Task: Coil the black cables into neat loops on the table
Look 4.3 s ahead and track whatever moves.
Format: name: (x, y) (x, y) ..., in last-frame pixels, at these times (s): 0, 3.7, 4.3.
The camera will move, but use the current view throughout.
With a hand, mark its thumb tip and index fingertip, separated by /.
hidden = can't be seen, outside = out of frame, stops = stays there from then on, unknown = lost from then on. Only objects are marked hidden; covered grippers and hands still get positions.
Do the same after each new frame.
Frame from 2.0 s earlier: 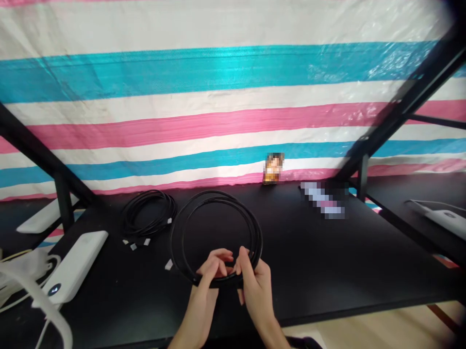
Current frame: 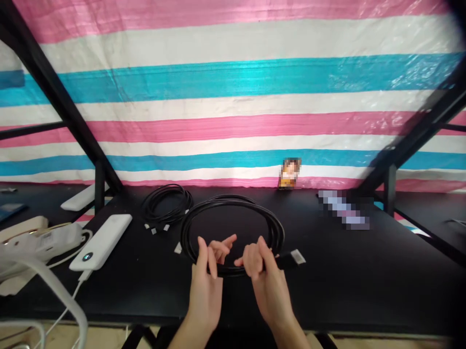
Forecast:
black cable: (233, 236) (239, 200) (239, 200)
black cable: (167, 206) (228, 258) (220, 264)
left hand: (205, 235)/(218, 270) (202, 253)/(202, 235) (194, 243)/(175, 222)
right hand: (257, 238)/(256, 275) (258, 261)/(250, 249) (255, 257)/(243, 246)

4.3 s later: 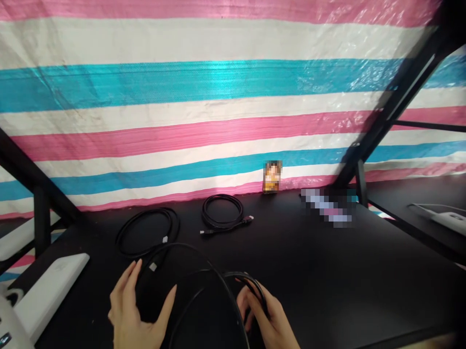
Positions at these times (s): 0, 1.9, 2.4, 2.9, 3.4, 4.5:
black cable: (208, 296) (264, 311) (269, 323) (239, 297) (252, 318) (246, 329)
left hand: (169, 283)/(143, 259) (122, 284)/(122, 270) (225, 305)/(227, 311) (158, 270)/(160, 285) (148, 290)/(150, 285) (176, 298)/(203, 282)

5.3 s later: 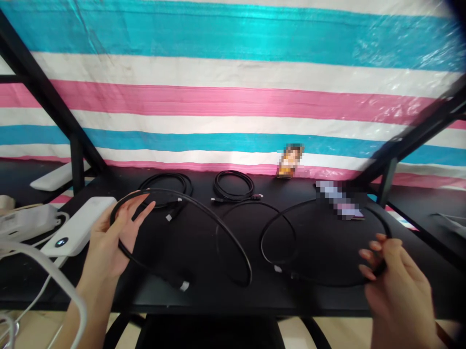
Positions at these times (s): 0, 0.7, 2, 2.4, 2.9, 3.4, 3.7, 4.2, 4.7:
black cable: (251, 240) (246, 285) (242, 238) (237, 267) (243, 279) (242, 263) (248, 272) (263, 256) (242, 243)
left hand: (127, 209)/(127, 203) (221, 219)/(224, 211) (127, 212)/(114, 213) (204, 220)/(206, 208) (212, 244)/(223, 221) unknown
right hand: (385, 234)/(372, 239) (274, 232)/(241, 241) (363, 229)/(351, 216) (278, 221)/(253, 220) (265, 245)/(254, 236) (275, 264)/(280, 221) (257, 270)/(253, 267) (321, 279)/(313, 277) (275, 242)/(264, 255)

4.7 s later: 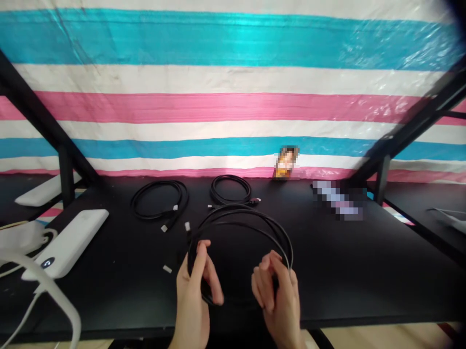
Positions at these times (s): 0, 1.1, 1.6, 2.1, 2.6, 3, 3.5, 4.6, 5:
black cable: (240, 254) (237, 296) (240, 299) (242, 328) (244, 310) (252, 279) (255, 295) (248, 234) (233, 193)
left hand: (202, 243)/(203, 242) (209, 269)/(215, 276) (209, 254)/(210, 267) (212, 259)/(241, 298) (213, 305)/(218, 281) (212, 268)/(215, 275) (216, 265)/(219, 307) (227, 242)/(240, 253) (233, 189)/(239, 197)
right hand: (274, 251)/(264, 266) (278, 253)/(268, 249) (285, 271)/(267, 259) (254, 323)/(229, 319) (265, 298)/(265, 272) (283, 243)/(275, 222) (303, 250)/(280, 240) (249, 240)/(253, 259) (243, 187)/(247, 194)

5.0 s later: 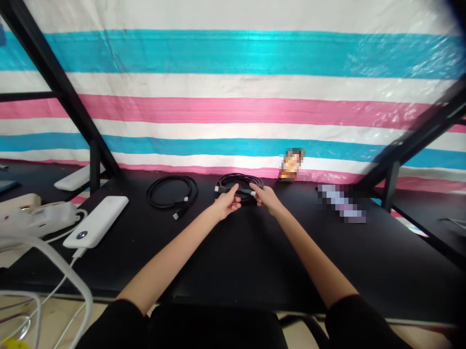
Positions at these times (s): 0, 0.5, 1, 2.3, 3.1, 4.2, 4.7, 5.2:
black cable: (172, 193) (172, 193) (176, 201) (193, 242) (220, 227) (234, 256) (242, 240) (232, 241)
left hand: (240, 185)/(245, 192) (235, 187)/(241, 202) (192, 220)/(191, 217) (157, 226)/(154, 220) (158, 215)/(156, 213) (254, 266)/(277, 285) (163, 215)/(163, 232) (85, 226)/(107, 228)
right hand: (249, 184)/(253, 190) (251, 184)/(257, 182) (260, 239)/(252, 235) (253, 238)/(250, 242) unknown

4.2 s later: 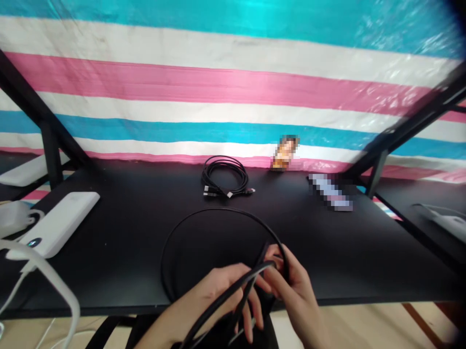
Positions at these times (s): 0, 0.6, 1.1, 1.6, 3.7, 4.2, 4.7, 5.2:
black cable: (222, 271) (232, 252) (220, 256) (217, 260) (196, 274) (242, 259) (236, 272) (241, 275)
left hand: (246, 281)/(272, 294) (135, 217)/(135, 238) (21, 238)/(56, 239) (69, 225)/(104, 222) unknown
right hand: (261, 260)/(265, 258) (327, 249)/(315, 246) (393, 248)/(382, 234) (384, 257)/(379, 253) (235, 282)/(250, 291) (294, 253)/(299, 265) unknown

